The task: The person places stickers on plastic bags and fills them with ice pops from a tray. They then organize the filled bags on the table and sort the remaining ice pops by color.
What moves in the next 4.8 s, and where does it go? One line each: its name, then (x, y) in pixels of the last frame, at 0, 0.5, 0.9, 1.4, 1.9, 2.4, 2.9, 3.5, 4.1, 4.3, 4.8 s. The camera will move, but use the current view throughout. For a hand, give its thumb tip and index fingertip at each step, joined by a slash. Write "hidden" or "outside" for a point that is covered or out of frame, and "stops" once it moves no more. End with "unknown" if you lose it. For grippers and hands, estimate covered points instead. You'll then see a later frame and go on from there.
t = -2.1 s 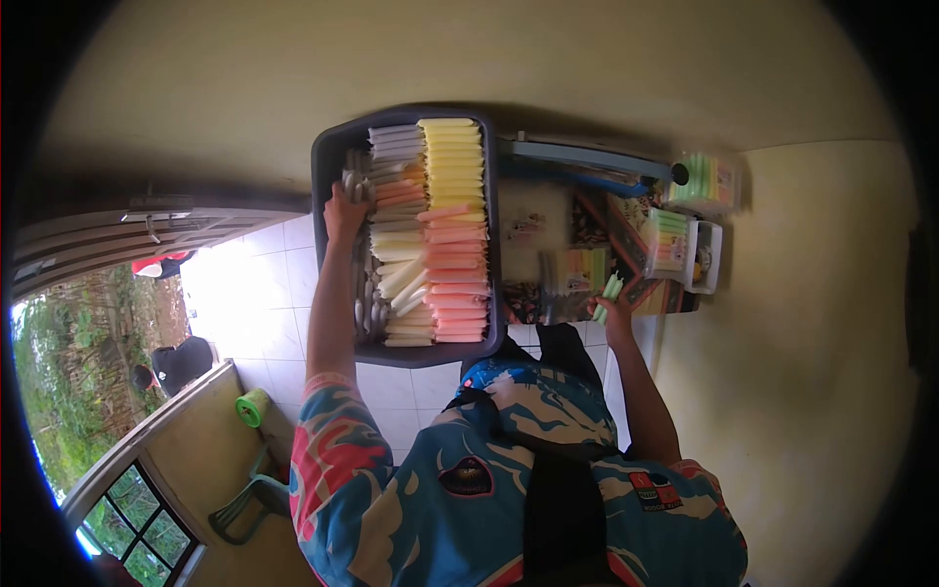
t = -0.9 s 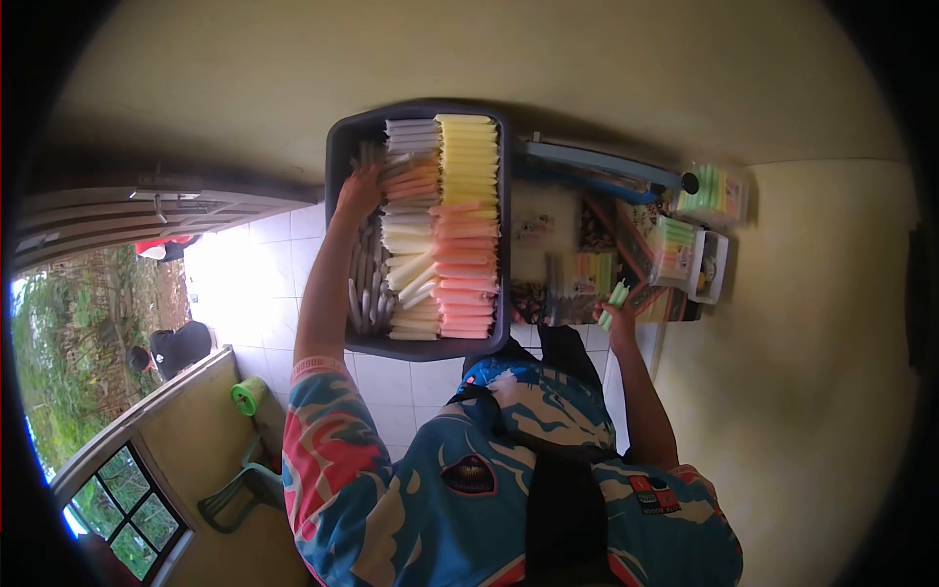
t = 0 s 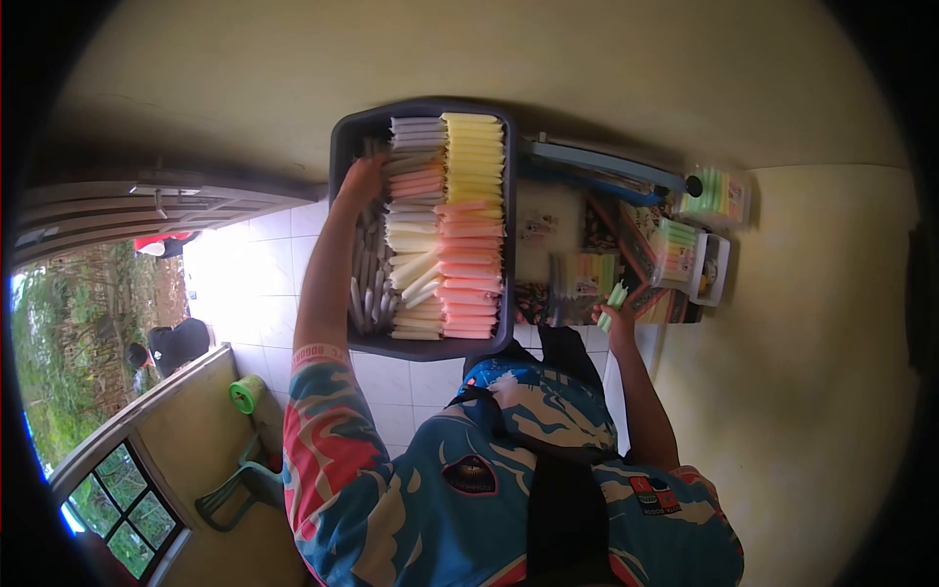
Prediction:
bunch of pink ice pops: (417, 183) (417, 183) (417, 183) (419, 181) (401, 201) (466, 286) (478, 325) (470, 325) stops
grey ice pop: (373, 153) (356, 166) (371, 153) hidden hidden hidden hidden hidden hidden hidden hidden
left hand: (382, 174)/(388, 159) (350, 183)/(346, 179) (403, 182)/(393, 159) (415, 194)/(411, 176) (397, 226)/(419, 200) (440, 293)/(449, 280) (479, 340)/(484, 319) (409, 195)/(404, 179) (419, 194)/(402, 179) (415, 192)/(402, 179) (402, 197)/(409, 186)

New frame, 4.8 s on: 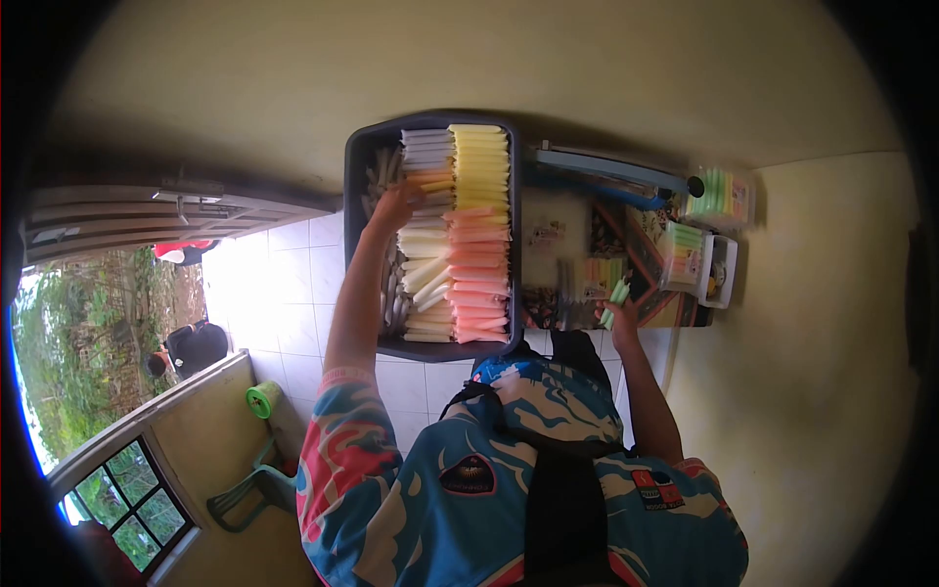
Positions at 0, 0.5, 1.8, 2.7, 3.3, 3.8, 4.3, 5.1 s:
bunch of grey-purple ice pops: (425, 145) (425, 145) (425, 145) (431, 147) (428, 162) (398, 152) (387, 166) (377, 165)
left hand: (413, 205)/(420, 194) (412, 219)/(420, 211) (417, 199)/(422, 195) (431, 172)/(427, 144) (431, 176)/(431, 155) (403, 173)/(393, 152) (383, 165)/(365, 140) (415, 151)/(416, 143)

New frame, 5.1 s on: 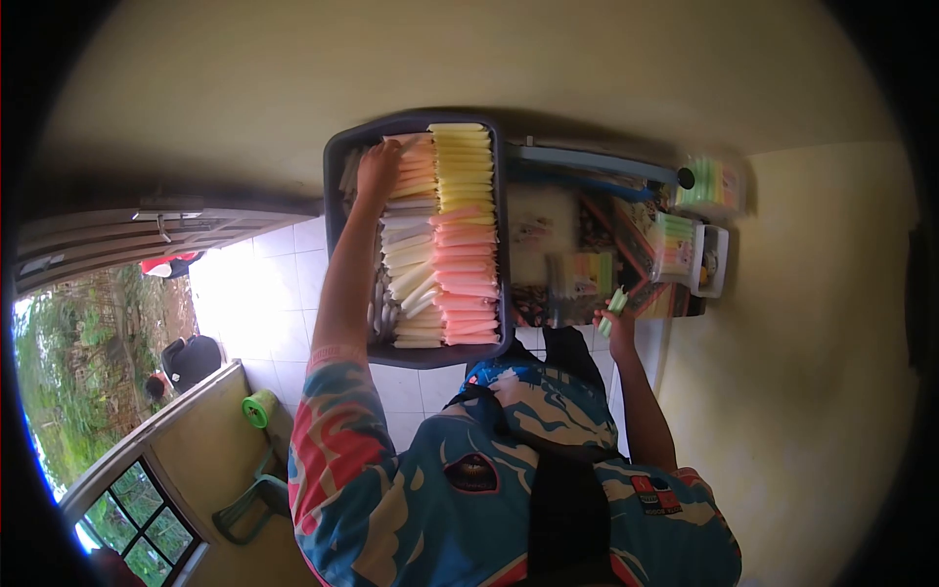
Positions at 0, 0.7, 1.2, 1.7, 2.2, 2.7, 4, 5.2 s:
bunch of green ice pops: (612, 310) (599, 298) (611, 306) (608, 302) (604, 302) (597, 295) (597, 293) (571, 281)
yellow ice pop: hidden (410, 199) (410, 199) (410, 199) (407, 205) (388, 201) (372, 207) (328, 274)
left hand: (395, 154)/(395, 145) (393, 209)/(389, 198) (406, 196)/(404, 185) (386, 201)/(387, 187) (408, 210)/(401, 193) (388, 211)/(383, 195) (387, 214)/(373, 209) (346, 268)/(343, 267)
right hand: (603, 310)/(607, 300) (590, 300)/(590, 289) (602, 307)/(605, 296) (600, 300)/(601, 290) (595, 303)/(597, 292) (590, 297)/(592, 287) (590, 293)/(591, 283) (565, 280)/(566, 276)

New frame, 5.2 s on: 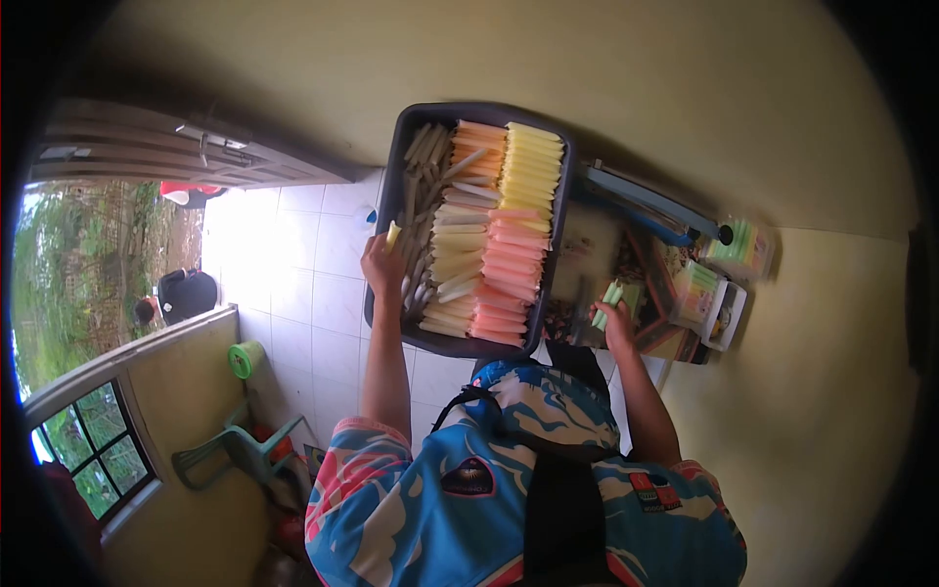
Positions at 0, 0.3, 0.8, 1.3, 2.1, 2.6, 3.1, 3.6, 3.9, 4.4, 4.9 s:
bunch of green ice pops: (607, 304) (590, 298) (588, 295) (639, 303) (626, 284) (636, 256) (630, 261) (630, 261) hidden hidden hidden
yellow ice pop: (392, 236) (353, 270) (447, 294) (567, 298) (465, 292) (397, 254) (357, 219) (355, 216) stops
left hand: (395, 238)/(391, 235) (356, 267)/(351, 261) (435, 283)/(450, 277) (548, 292)/(547, 277) (454, 280)/(445, 269) (400, 250)/(396, 237) (387, 222)/(375, 220) (390, 222)/(380, 224) (391, 221)/(382, 219) stops
right hand: (598, 302)/(600, 298) (575, 297)/(581, 298) (588, 296)/(575, 276) (632, 297)/(626, 283) (614, 285)/(615, 279) (629, 266)/(636, 250) (545, 271)/(560, 259) (456, 233)/(454, 211) (432, 250)/(430, 228) (433, 260)/(434, 241) (420, 171)/(439, 167)

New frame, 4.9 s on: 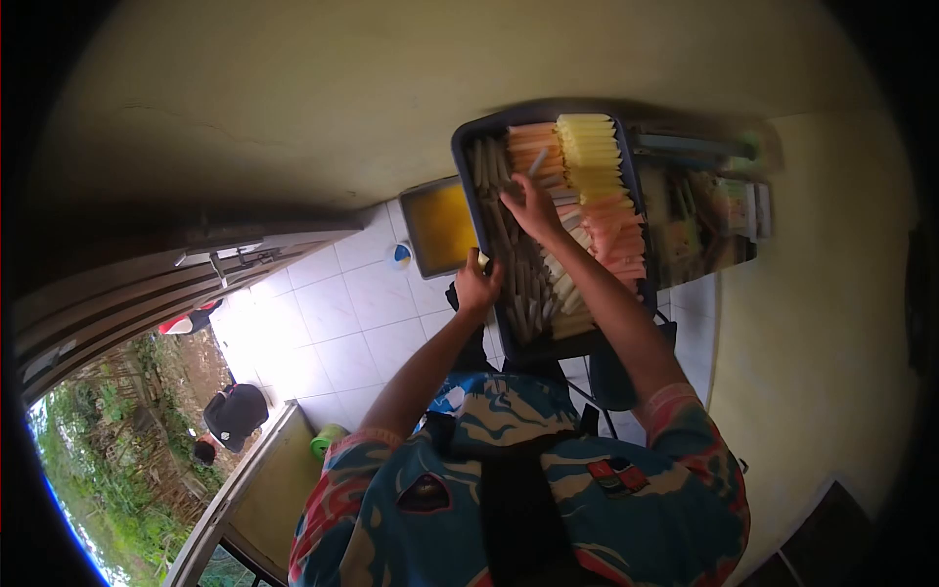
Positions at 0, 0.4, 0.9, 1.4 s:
grey ice pop: (534, 167) (491, 159) hidden hidden
right hand: (502, 194)/(513, 181) (471, 174)/(503, 158) (524, 204)/(519, 186) (544, 235)/(540, 214)

